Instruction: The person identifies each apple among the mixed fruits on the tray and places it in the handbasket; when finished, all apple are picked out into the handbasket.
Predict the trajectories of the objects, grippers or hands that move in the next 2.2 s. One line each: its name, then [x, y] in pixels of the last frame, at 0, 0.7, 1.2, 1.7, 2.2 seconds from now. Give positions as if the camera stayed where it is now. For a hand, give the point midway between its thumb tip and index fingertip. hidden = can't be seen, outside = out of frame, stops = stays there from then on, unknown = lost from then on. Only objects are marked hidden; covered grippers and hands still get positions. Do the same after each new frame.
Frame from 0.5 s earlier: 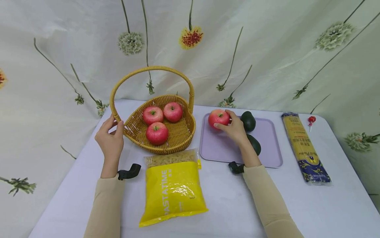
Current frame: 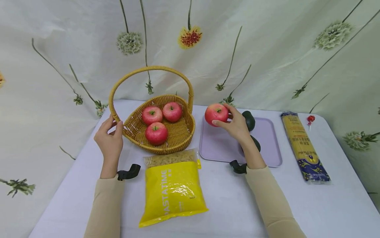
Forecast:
red apple: [216, 115] [190, 116] [177, 121] [175, 122] [173, 125]
right hand: [211, 112] [184, 113] [170, 119] [169, 122] [167, 126]

